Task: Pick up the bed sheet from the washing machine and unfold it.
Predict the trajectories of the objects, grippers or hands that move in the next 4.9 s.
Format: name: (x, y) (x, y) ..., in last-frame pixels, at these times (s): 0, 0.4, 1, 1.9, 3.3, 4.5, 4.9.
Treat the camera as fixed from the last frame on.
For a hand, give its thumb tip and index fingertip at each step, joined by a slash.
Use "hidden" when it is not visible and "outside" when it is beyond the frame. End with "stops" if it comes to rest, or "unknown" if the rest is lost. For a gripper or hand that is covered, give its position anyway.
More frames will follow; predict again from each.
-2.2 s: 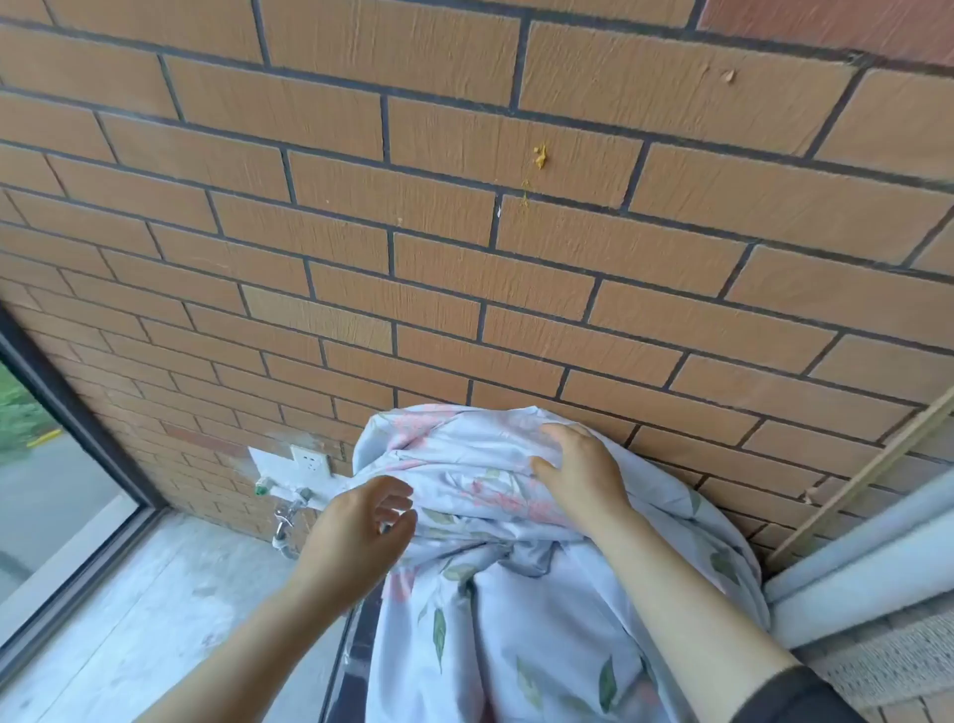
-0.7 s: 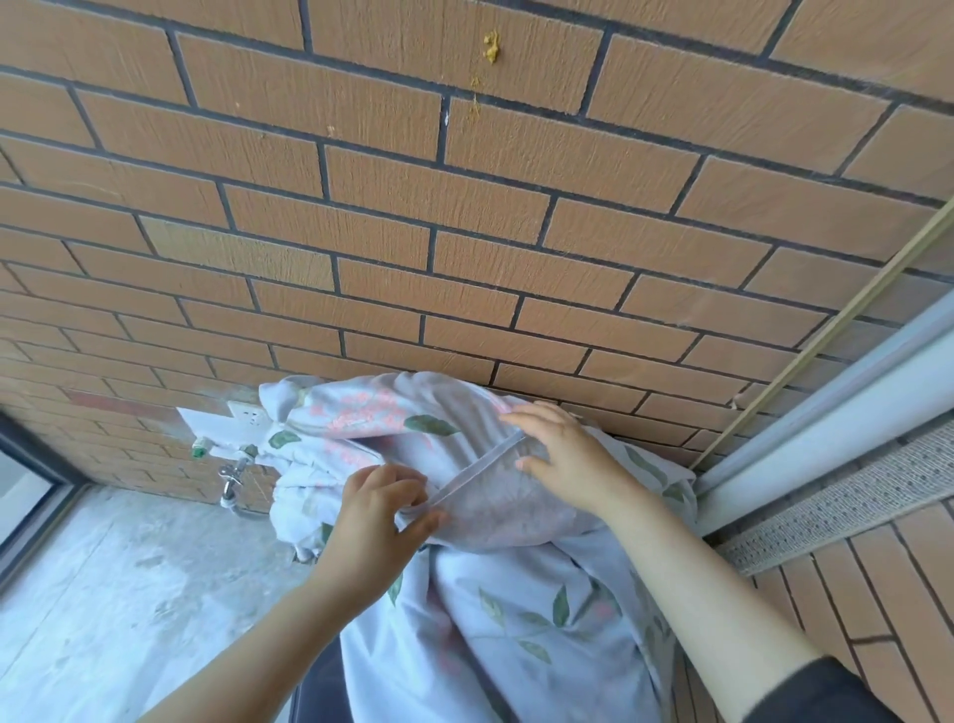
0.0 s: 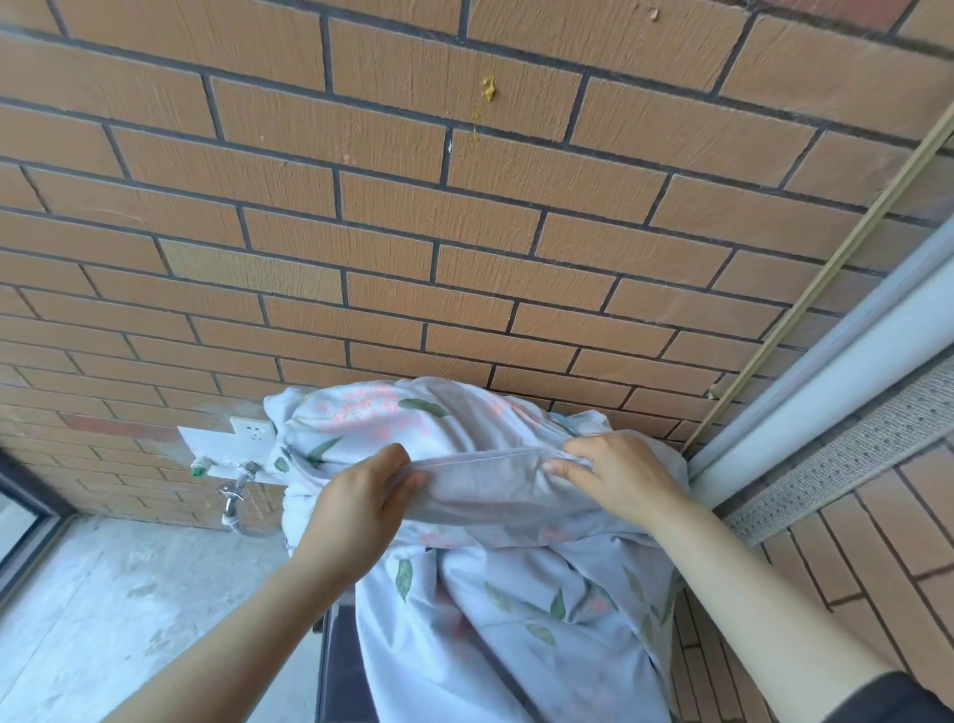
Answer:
pale blue floral bed sheet: (492, 544) (487, 615) outside outside hidden hidden hidden
left hand: (424, 474)/(394, 490) (394, 531)/(355, 562) outside outside unknown
right hand: (547, 462)/(597, 475) (552, 532)/(614, 548) outside unknown

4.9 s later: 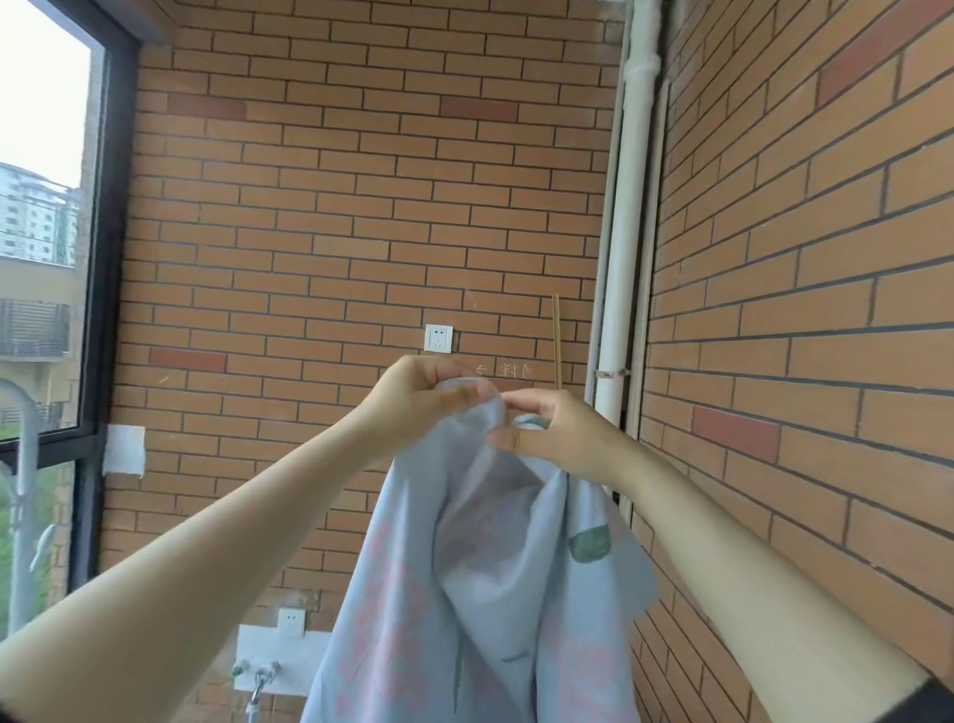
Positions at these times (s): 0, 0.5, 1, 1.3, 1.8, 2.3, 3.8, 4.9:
pale blue floral bed sheet: (492, 581) (542, 566) (543, 482) (529, 422) (520, 478) (538, 505) (520, 561) (517, 499)
left hand: (490, 388)/(485, 405) (478, 515)/(441, 527) (457, 287)/(433, 300) (442, 188)/(416, 205) (455, 277)/(423, 286) (473, 299)/(450, 302) (435, 484)/(418, 489) (461, 320)/(420, 333)
right hand: (481, 437)/(473, 414) (604, 346)/(622, 365) (670, 304)/(700, 333) (667, 240)/(686, 267) (649, 314)/(676, 341) (638, 350)/(674, 369) (616, 343)/(618, 360) (612, 365)/(631, 351)

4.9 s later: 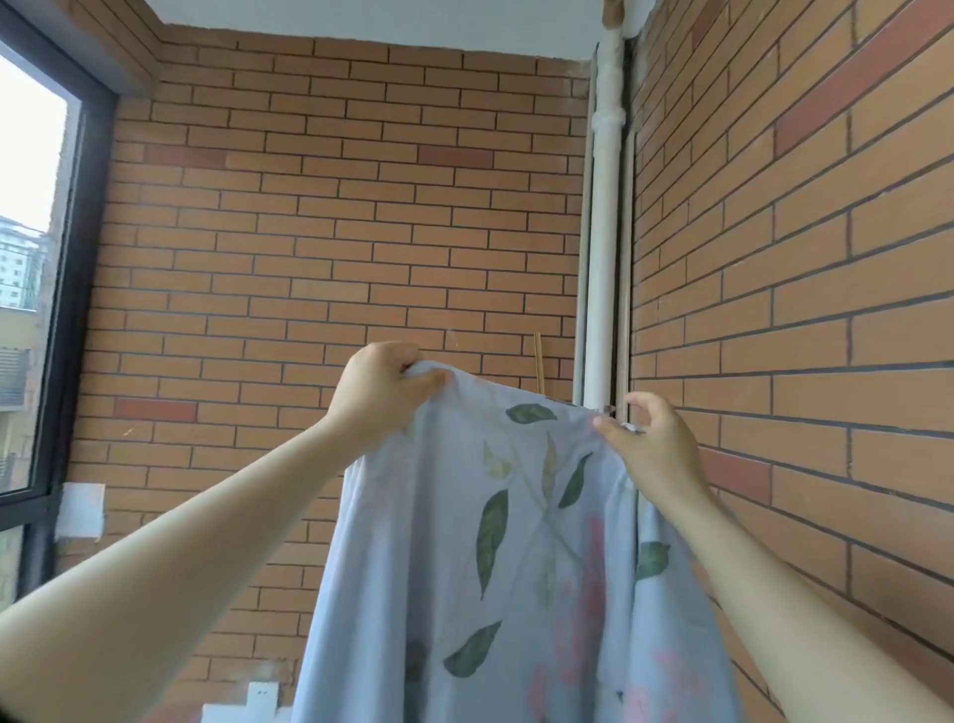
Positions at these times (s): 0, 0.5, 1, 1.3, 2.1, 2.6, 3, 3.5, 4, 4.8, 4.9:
pale blue floral bed sheet: (507, 566) (489, 619) (512, 659) (523, 684) (468, 654) (480, 658) (482, 694) (483, 720) outside outside outside
left hand: (441, 372)/(397, 388) (511, 424)/(495, 431) (435, 490)/(444, 535) (416, 624)/(400, 661) (370, 437)/(353, 461) (409, 454)/(394, 481) (468, 499)/(441, 520) (464, 528)/(434, 568) (397, 572)/(357, 612) (398, 545)/(384, 572) (400, 568)/(389, 589)
right hand: (599, 414)/(617, 398) (510, 452)/(491, 436) (515, 423)/(536, 451) (539, 424)/(562, 452) (556, 467)/(602, 491) (567, 496)/(593, 466) (511, 494)/(513, 465) (502, 491)/(522, 530) (573, 472)/(588, 506) (567, 548)/(586, 582) (570, 570)/(586, 607)

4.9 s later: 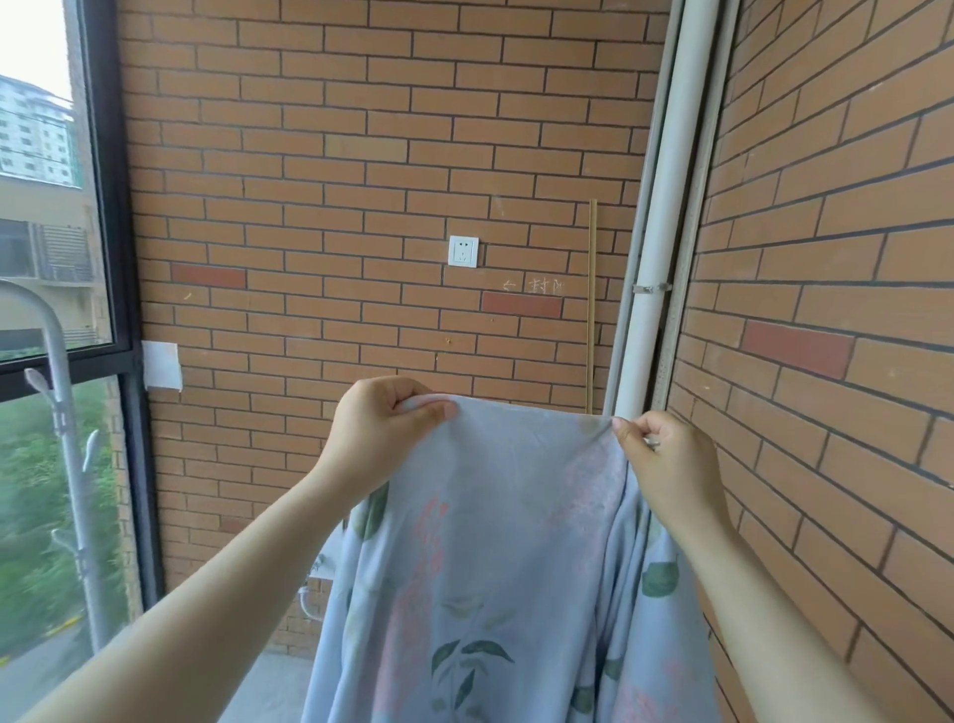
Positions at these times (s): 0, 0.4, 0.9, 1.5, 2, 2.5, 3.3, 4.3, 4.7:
pale blue floral bed sheet: (507, 566) (494, 655) (486, 710) (519, 678) (492, 681) (471, 716) (492, 714) (472, 718) outside
left hand: (450, 402)/(440, 419) (468, 501)/(463, 508) (493, 569)/(487, 576) (422, 550)/(409, 559) (416, 516)/(411, 521) (473, 569)/(464, 572) (415, 621)/(367, 624) (440, 556)/(429, 572) (480, 592)/(474, 601)
right hand: (620, 419)/(633, 453) (593, 530)/(602, 508) (510, 582)/(507, 598) (627, 485)/(630, 506) (618, 533)/(622, 537) (497, 572)/(488, 529) (584, 535)/(587, 544) (592, 558)/(591, 535) (488, 602)/(472, 579)

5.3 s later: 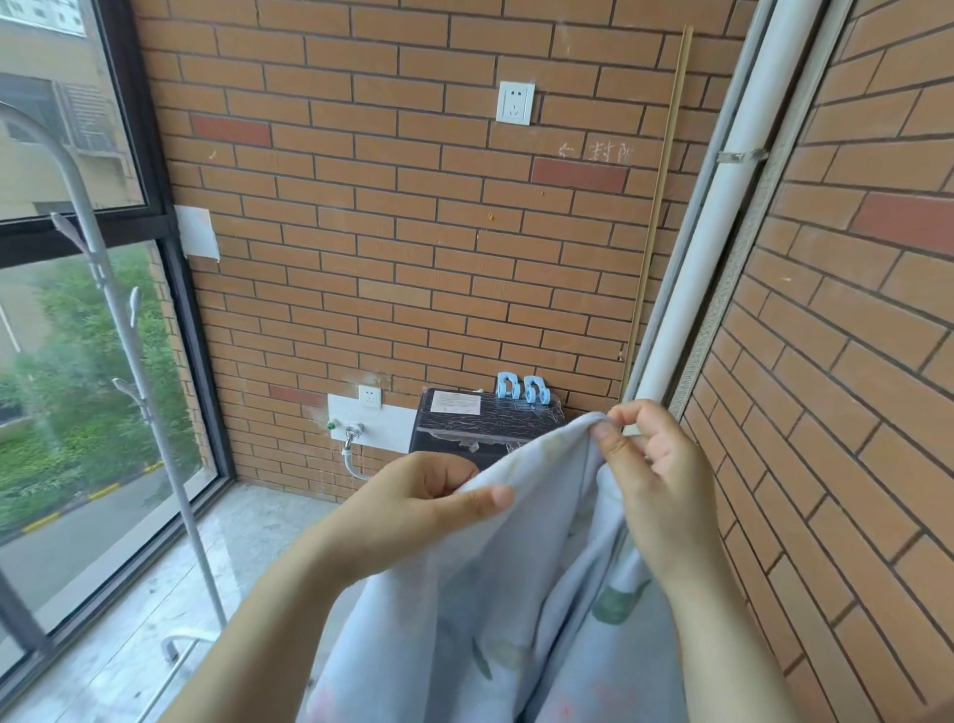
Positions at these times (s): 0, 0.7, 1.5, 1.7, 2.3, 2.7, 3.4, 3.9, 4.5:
pale blue floral bed sheet: (514, 604) (488, 597) (470, 627) (459, 637) (509, 564) (477, 581) (505, 642) (506, 608) (472, 568)
left hand: (515, 495)/(440, 507) (456, 483)/(393, 489) (486, 455)/(490, 459) (484, 464)/(486, 472) (408, 421)/(394, 427) (389, 408)/(388, 436) (470, 478)/(475, 470) (494, 469)/(478, 489) (354, 408)/(328, 447)
right hand: (599, 427)/(602, 441) (635, 427)/(636, 447) (493, 480)/(478, 464) (488, 483)/(479, 501) (610, 412)/(598, 429) (578, 449)/(565, 457) (544, 411)/(542, 421) (538, 449)/(551, 430) (613, 456)/(649, 484)

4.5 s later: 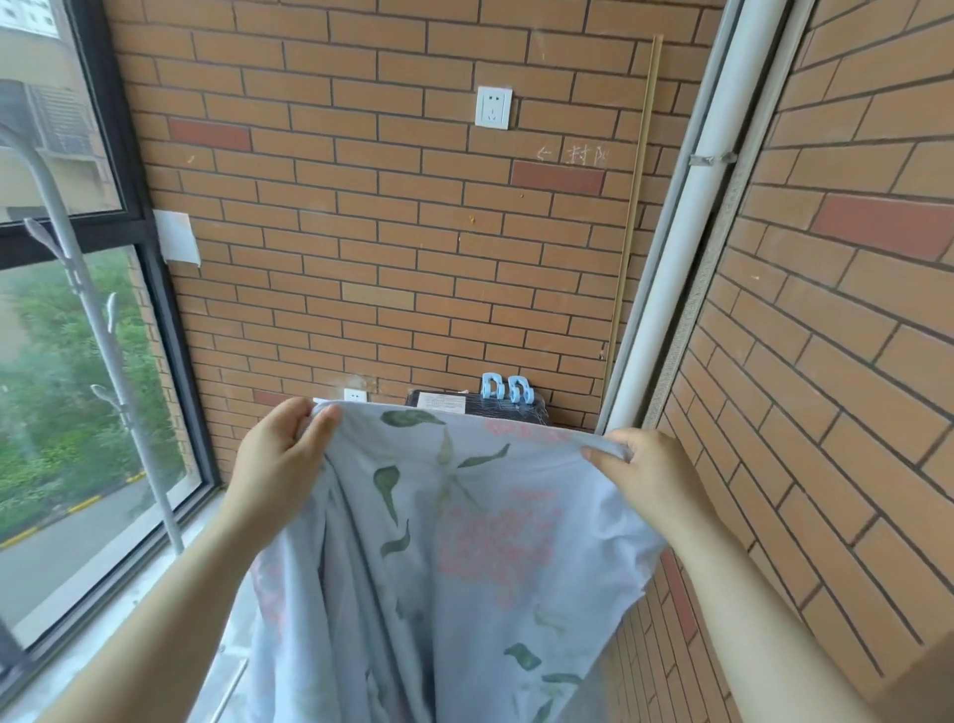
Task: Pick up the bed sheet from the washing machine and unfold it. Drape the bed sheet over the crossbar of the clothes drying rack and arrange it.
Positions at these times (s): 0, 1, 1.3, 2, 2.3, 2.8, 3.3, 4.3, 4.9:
pale blue floral bed sheet: (447, 559) (336, 533) (142, 412) outside outside outside outside outside outside
left hand: (331, 407)/(305, 445) (188, 354)/(187, 344) outside unknown
right hand: (585, 449)/(617, 474) (475, 306)/(445, 309) (276, 135)/(251, 139) outside outside outside outside outside outside

